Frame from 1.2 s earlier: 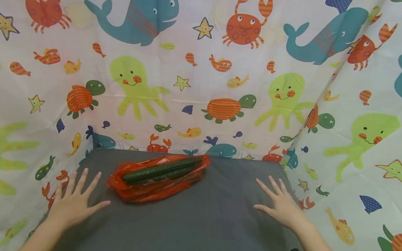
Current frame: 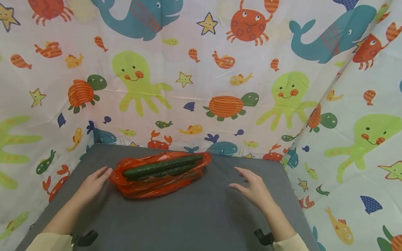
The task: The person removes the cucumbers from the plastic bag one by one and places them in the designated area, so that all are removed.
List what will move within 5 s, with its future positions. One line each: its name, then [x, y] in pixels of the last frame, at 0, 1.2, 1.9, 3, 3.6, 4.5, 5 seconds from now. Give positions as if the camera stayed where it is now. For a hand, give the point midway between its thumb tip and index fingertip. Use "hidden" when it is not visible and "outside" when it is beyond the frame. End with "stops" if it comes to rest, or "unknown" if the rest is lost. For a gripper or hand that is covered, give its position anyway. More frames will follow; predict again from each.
long straight green cucumber: [162, 165] [162, 165] [162, 165] [162, 165] [162, 165] [162, 165] [155, 159]
left hand: [112, 167] [119, 166] stops
right hand: [233, 176] [203, 168] [194, 163] [174, 155] [166, 158] [164, 164] [157, 158]

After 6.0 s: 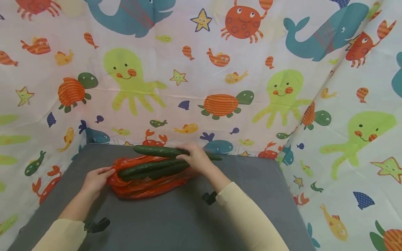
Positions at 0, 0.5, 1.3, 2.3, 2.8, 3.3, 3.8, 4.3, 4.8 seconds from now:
long straight green cucumber: [177, 153] [202, 153] [238, 155] [243, 166] [242, 165] stops
right hand: [177, 152] [201, 152] [235, 154] [242, 165] [240, 163] [240, 162] [236, 157] [230, 150] [219, 147]

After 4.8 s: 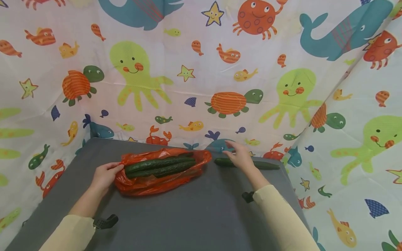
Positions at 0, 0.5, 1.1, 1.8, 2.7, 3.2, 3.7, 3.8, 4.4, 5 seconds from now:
slightly curved green cucumber: [168, 169] [168, 169] [168, 169] [167, 170] [166, 169] [168, 166] [167, 159] [169, 157] [193, 153] [218, 157]
right hand: [225, 146] [204, 144] [182, 151] [171, 166] [171, 168] [176, 164] [184, 156] [187, 155] [207, 153] [229, 159]

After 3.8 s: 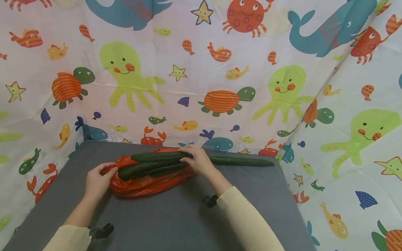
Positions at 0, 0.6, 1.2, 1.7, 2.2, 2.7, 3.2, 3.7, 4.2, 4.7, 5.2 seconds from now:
slightly curved green cucumber: [163, 157] [187, 152] [212, 156] [230, 159] [239, 164] [240, 168] stops
right hand: [181, 155] [201, 152] [224, 158] [240, 161] [249, 166] [250, 167] [250, 170] [243, 162] [219, 154] [201, 150] [175, 158]

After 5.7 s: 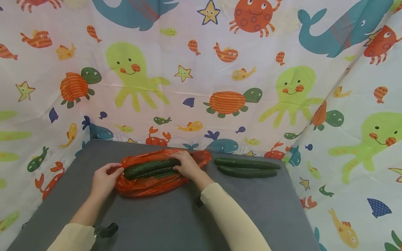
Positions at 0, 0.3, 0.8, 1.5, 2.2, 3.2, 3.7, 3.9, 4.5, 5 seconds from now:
thick dark green cucumber: [156, 165] [157, 165] [157, 164] [156, 160] [164, 150] [240, 174] [247, 179] stops
right hand: [173, 162] [173, 162] [174, 160] [175, 157] [188, 148] [254, 174] [259, 179] [258, 181] [191, 158] [176, 173]

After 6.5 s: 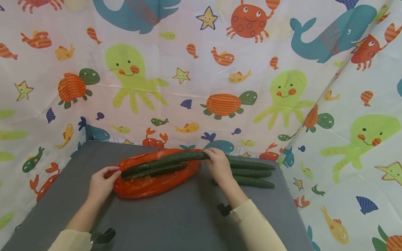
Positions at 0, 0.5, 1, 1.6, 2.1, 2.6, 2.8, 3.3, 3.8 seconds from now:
curved tapered green cucumber: [178, 157] [222, 181] [239, 188] stops
slender ridged green cucumber: [155, 171] [155, 171] [155, 171] [155, 171] [155, 171] [156, 170] [156, 170] [157, 169] [167, 167]
right hand: [206, 154] [239, 182] [253, 188] [218, 167] [176, 153] [176, 164] [178, 165] [180, 165] [192, 161]

